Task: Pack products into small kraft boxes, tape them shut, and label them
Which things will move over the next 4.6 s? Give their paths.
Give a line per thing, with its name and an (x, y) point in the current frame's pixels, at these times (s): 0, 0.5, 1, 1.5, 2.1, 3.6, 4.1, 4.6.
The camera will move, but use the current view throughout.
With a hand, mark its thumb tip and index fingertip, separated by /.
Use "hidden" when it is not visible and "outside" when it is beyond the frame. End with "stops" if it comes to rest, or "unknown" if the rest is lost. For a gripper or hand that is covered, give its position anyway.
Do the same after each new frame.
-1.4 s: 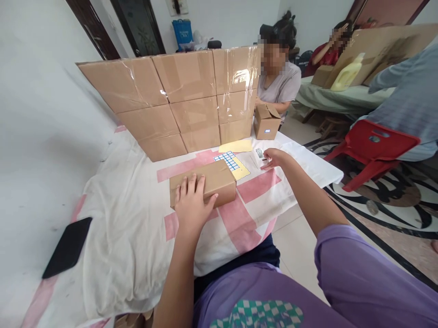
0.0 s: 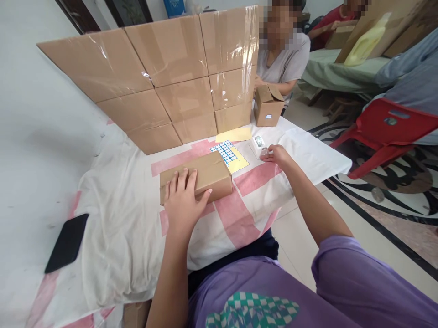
right hand: (265, 150)/(267, 149) (265, 152)/(266, 153) (262, 149)/(263, 152) (262, 150)/(263, 152) (263, 149)/(264, 154) (262, 152)/(265, 154) (262, 156)/(265, 154) (262, 152)/(267, 158)

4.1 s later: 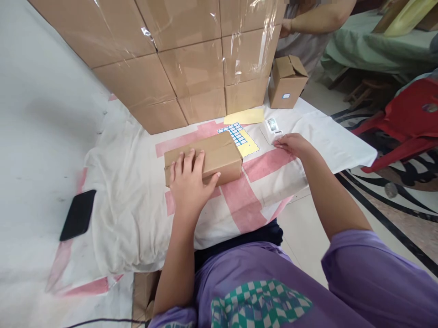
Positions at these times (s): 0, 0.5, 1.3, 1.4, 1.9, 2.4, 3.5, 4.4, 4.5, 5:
small kraft box: (204, 162) (204, 161) (200, 164) (199, 164) (194, 163) (196, 162) stops
piece of clear tape: hidden (279, 143) (190, 150) (189, 156) (185, 149) (187, 148) (191, 155) (191, 151) stops
left hand: (216, 173)/(203, 153) (216, 172)/(203, 153) (216, 171)/(202, 154) (215, 170)/(202, 154) (210, 169)/(195, 154) (206, 170)/(177, 150) (205, 172)/(187, 158) (205, 173)/(197, 158) stops
right hand: (275, 142)/(278, 140) (276, 136)/(282, 143) (190, 157)/(194, 146) (190, 161)/(190, 140) (193, 157)/(187, 146) (194, 154)/(191, 155) (194, 149)/(193, 153) (196, 154)/(196, 157) (196, 153)/(197, 157) (197, 151)/(197, 152)

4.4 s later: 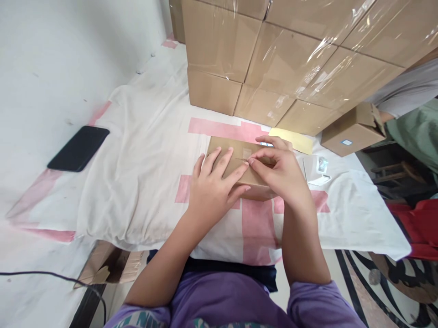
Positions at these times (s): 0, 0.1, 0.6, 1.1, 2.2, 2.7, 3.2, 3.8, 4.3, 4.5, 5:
small kraft box: (245, 168) (245, 168) (246, 167) (249, 168) (235, 141) stops
yellow sheet of blue-edged labels: (267, 144) (267, 144) (267, 144) hidden (275, 163) (274, 158) (297, 183) (302, 187) (302, 188) (299, 184) (281, 153)
small blue-edged white label: hidden hidden hidden hidden hidden hidden hidden hidden hidden (295, 164) (320, 180)
piece of clear tape: (246, 155) (246, 155) (247, 156) hidden (232, 135) stops
left hand: (248, 186)/(247, 164) (247, 185)/(247, 164) (248, 185)/(247, 165) (246, 185)/(246, 165) (261, 185)/(268, 182) (294, 191)/(305, 186) (298, 169)/(295, 155) (299, 167)/(294, 169) (295, 164)/(294, 169) (293, 163)/(293, 168) (314, 178)/(319, 179)
right hand: (249, 160)/(248, 164) (250, 160)/(248, 164) (252, 158)/(251, 158) (245, 153)/(250, 147) (293, 152)/(294, 150) (287, 149)/(286, 157) (301, 163)/(311, 172) (304, 163)/(306, 173) (307, 163)/(310, 174) (303, 159)/(310, 171) (302, 150)/(293, 159)

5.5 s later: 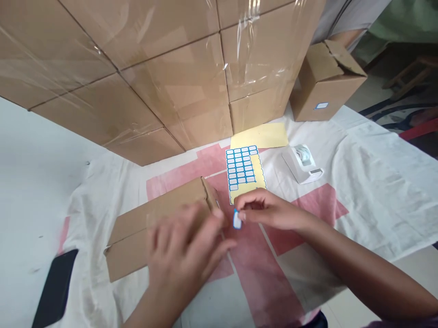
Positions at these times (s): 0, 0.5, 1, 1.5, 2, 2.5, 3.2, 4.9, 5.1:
small kraft box: (163, 227) (166, 230) (166, 230) (167, 230) (167, 229) (168, 230) (165, 236) (328, 97) (328, 97)
small blue-edged white label: (237, 219) (219, 224) (217, 229) (217, 231) (214, 231) (215, 233) (361, 125) stops
left hand: (224, 235)/(215, 210) (191, 255)/(191, 211) (189, 254)/(193, 212) (189, 254)/(194, 211) (187, 254)/(194, 212) (189, 253)/(197, 212) (186, 260)/(198, 220) unknown
right hand: (235, 219)/(239, 225) (221, 227)/(221, 225) (216, 231)/(220, 229) (215, 229)/(220, 228) (215, 227)/(212, 198) (216, 226)/(210, 201) (219, 257)/(207, 203) (283, 143)/(294, 149) (210, 167)/(219, 168)

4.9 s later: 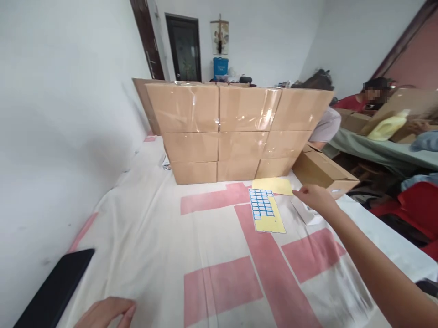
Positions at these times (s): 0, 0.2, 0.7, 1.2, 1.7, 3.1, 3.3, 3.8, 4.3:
small kraft box: hidden hidden (163, 146) (169, 140) (160, 140) (164, 193) (212, 223) (244, 247) (289, 305)
green and white drink carton: (166, 163) (166, 163) (155, 170) (162, 163) (159, 161) (44, 248) (22, 293) outside outside
right hand: (294, 190)/(301, 196) (249, 194)/(253, 196) (151, 181)/(152, 167) (155, 147)/(161, 140) (155, 149)/(154, 152) (197, 176)/(200, 185) (242, 205)/(246, 214) (274, 240)/(259, 226) outside/(270, 313)

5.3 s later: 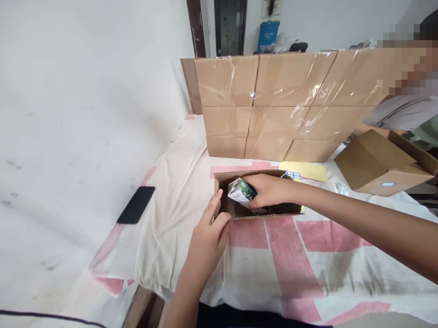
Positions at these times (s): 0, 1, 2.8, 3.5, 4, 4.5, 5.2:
green and white drink carton: (244, 193) (263, 191) (240, 199) hidden hidden hidden hidden
left hand: (225, 220)/(231, 222) (225, 224)/(233, 224) (236, 213)/(242, 212) (238, 204)/(230, 193) (227, 196)/(224, 175) (240, 198)/(244, 190) (264, 208)/(256, 188)
right hand: (251, 207)/(243, 195) (268, 202)/(249, 186) (245, 197)/(239, 189) (291, 209)/(283, 199) (287, 192)/(295, 166) (287, 200)/(281, 196) (344, 195)/(336, 191)

